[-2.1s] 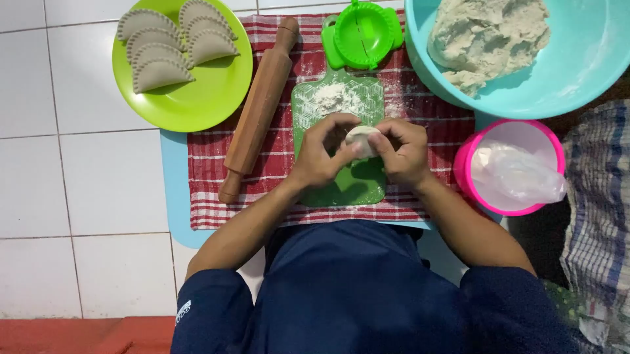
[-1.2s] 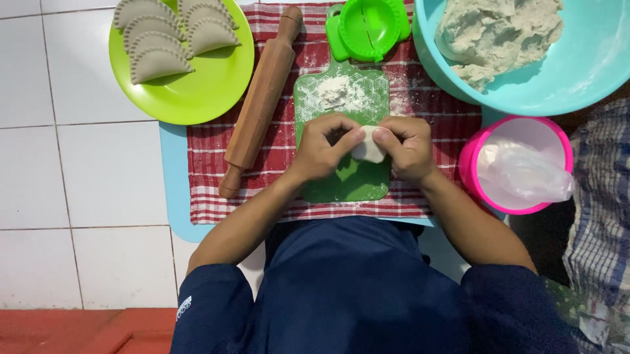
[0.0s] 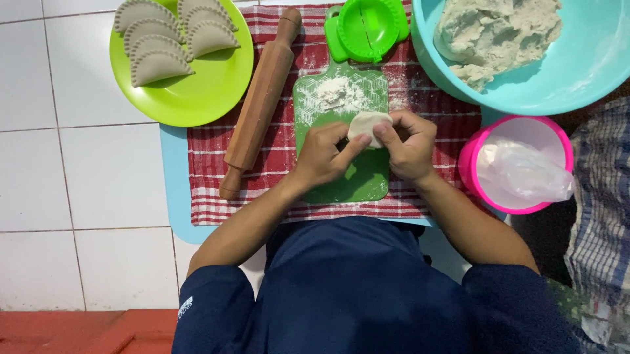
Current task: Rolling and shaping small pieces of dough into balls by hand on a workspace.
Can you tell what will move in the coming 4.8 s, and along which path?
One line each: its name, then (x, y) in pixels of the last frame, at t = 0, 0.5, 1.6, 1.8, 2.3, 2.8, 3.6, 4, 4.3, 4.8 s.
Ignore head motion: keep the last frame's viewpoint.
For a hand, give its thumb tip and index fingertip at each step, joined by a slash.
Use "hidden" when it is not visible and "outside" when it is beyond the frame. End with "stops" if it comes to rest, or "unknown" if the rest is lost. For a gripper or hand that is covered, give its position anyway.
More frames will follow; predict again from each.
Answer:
small piece of white dough: (370, 128) (367, 132) (375, 116) (374, 125) (374, 130) (374, 139) (380, 134) (376, 134) (375, 125) (375, 129)
left hand: (366, 134)/(346, 149) (351, 127)/(351, 139) (361, 107)/(358, 97) (365, 112)/(365, 103) (371, 120)/(369, 109) (366, 122)/(372, 113) (371, 130)/(370, 127) (373, 122)/(369, 128) (371, 112)/(366, 119) (371, 118)/(371, 118)
right hand: (377, 119)/(379, 129) (374, 120)/(374, 133) (376, 121)/(381, 117) (371, 128)/(385, 100) (380, 115)/(380, 114) (382, 117)/(374, 120) (379, 119)/(381, 117) (378, 122)/(378, 128) (391, 111)/(386, 127) (371, 126)/(372, 139)

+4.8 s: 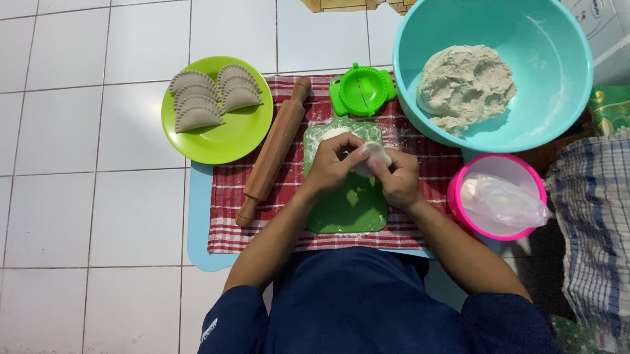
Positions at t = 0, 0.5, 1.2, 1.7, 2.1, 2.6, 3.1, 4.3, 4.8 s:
small piece of white dough: (372, 158) (370, 171) (366, 178) (371, 176) (368, 181) (369, 166) (374, 159) (369, 172) (374, 178)
left hand: (368, 147)/(368, 149) (373, 152)/(375, 152) (374, 157)/(368, 162) (370, 157)/(354, 172) (370, 159)/(354, 187) (367, 150)/(355, 169) (363, 149)/(358, 166) (370, 157)/(358, 179) (369, 153)/(355, 176)
right hand: (369, 157)/(371, 169) (373, 159)/(381, 181) (367, 168)/(377, 184) (366, 175)/(371, 180) (376, 165)/(377, 186) (373, 159)/(378, 177) (373, 159)/(377, 177) (379, 155)/(382, 184) (376, 165)/(386, 188)

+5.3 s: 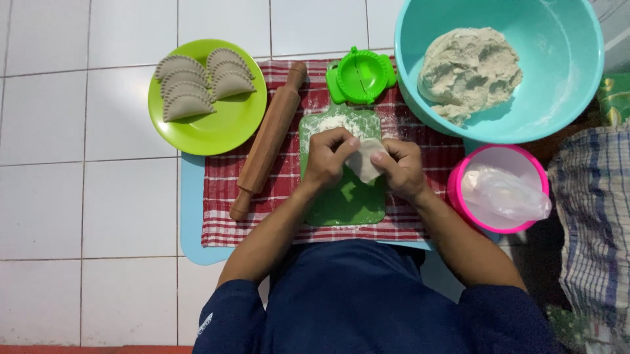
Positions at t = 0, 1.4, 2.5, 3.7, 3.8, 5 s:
small piece of white dough: (367, 159) (376, 158) (369, 133) (369, 138) (369, 138) (381, 125)
left hand: (357, 136)/(356, 151) (368, 139)/(354, 167) (367, 133)/(361, 111) (367, 138)/(364, 118) (364, 137)/(362, 119) (381, 153)/(371, 119)
right hand: (369, 151)/(382, 169) (384, 141)/(385, 166) (377, 137)/(383, 125) (387, 130)/(378, 124) (383, 129)/(378, 124) (381, 135)/(388, 116)

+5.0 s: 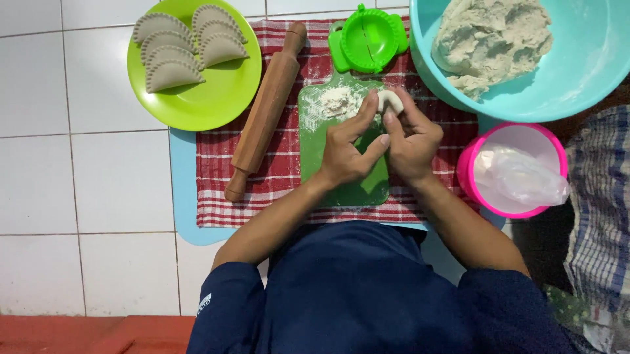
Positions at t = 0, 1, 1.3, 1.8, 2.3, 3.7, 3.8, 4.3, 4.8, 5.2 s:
small piece of white dough: (389, 101) (385, 110) (354, 145) (364, 138) (359, 137) (362, 125) (364, 127) (357, 128) (361, 134) (366, 131)
left hand: (388, 134)/(378, 95) (357, 119)/(367, 95) (355, 109)/(380, 102) (372, 131)/(380, 128) (367, 127)/(376, 112) (377, 128)/(379, 94) (382, 137)/(382, 97) (378, 139)/(379, 104) (374, 145)/(380, 106) (380, 134)/(389, 103)
right hand: (388, 112)/(397, 90) (374, 124)/(393, 94) (349, 156)/(355, 127) (360, 150)/(363, 123) (356, 144)/(365, 128) (362, 133)/(371, 113) (365, 133)/(370, 113) (355, 145)/(369, 119) (357, 144)/(364, 122) (364, 138)/(373, 123)

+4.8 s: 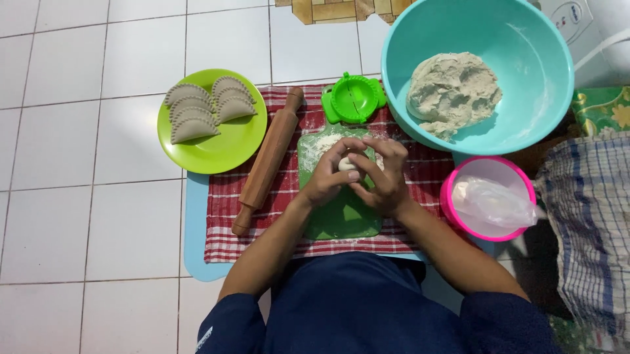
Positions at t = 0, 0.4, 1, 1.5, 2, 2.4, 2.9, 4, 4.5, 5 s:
small piece of white dough: (348, 165) (353, 163) (345, 162) (345, 164) (346, 167) (358, 163) (355, 166) (365, 159) stops
left hand: (358, 172)/(363, 142) (363, 163)/(370, 140) (355, 154)/(359, 144) (347, 151)/(343, 161) (356, 169)/(363, 151) (372, 166)/(369, 149) (366, 167)/(370, 168) (366, 163)/(365, 146) (364, 159)/(363, 150) (366, 163)/(358, 146)
right hand: (346, 174)/(351, 155) (353, 170)/(357, 155) (345, 184)/(356, 155) (373, 174)/(372, 183) (346, 181)/(342, 158) (354, 165)/(364, 151) (352, 167)/(356, 150) (372, 152)/(366, 154) (367, 155)/(367, 155) (368, 151)/(366, 147)

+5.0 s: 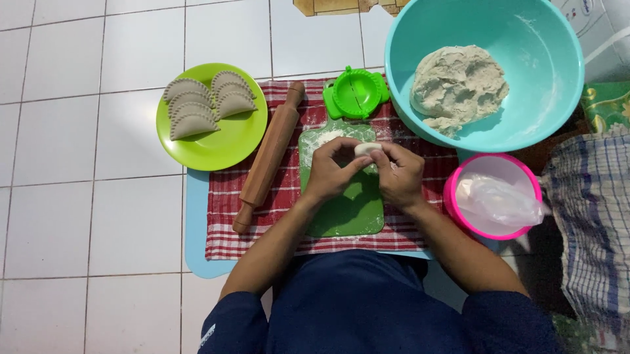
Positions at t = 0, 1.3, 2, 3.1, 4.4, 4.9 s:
small piece of white dough: (368, 150) (358, 161) (344, 166) (349, 177) stops
left hand: (370, 159)/(361, 142) (373, 167)/(370, 158) (347, 143)/(337, 168) (353, 147)/(367, 161) (355, 147)/(374, 159) (349, 147)/(372, 157)
right hand: (371, 147)/(370, 143) (361, 161)/(361, 140) (346, 181)/(350, 153) (346, 183)/(351, 165) (351, 175)/(352, 164) (352, 171)/(351, 159)

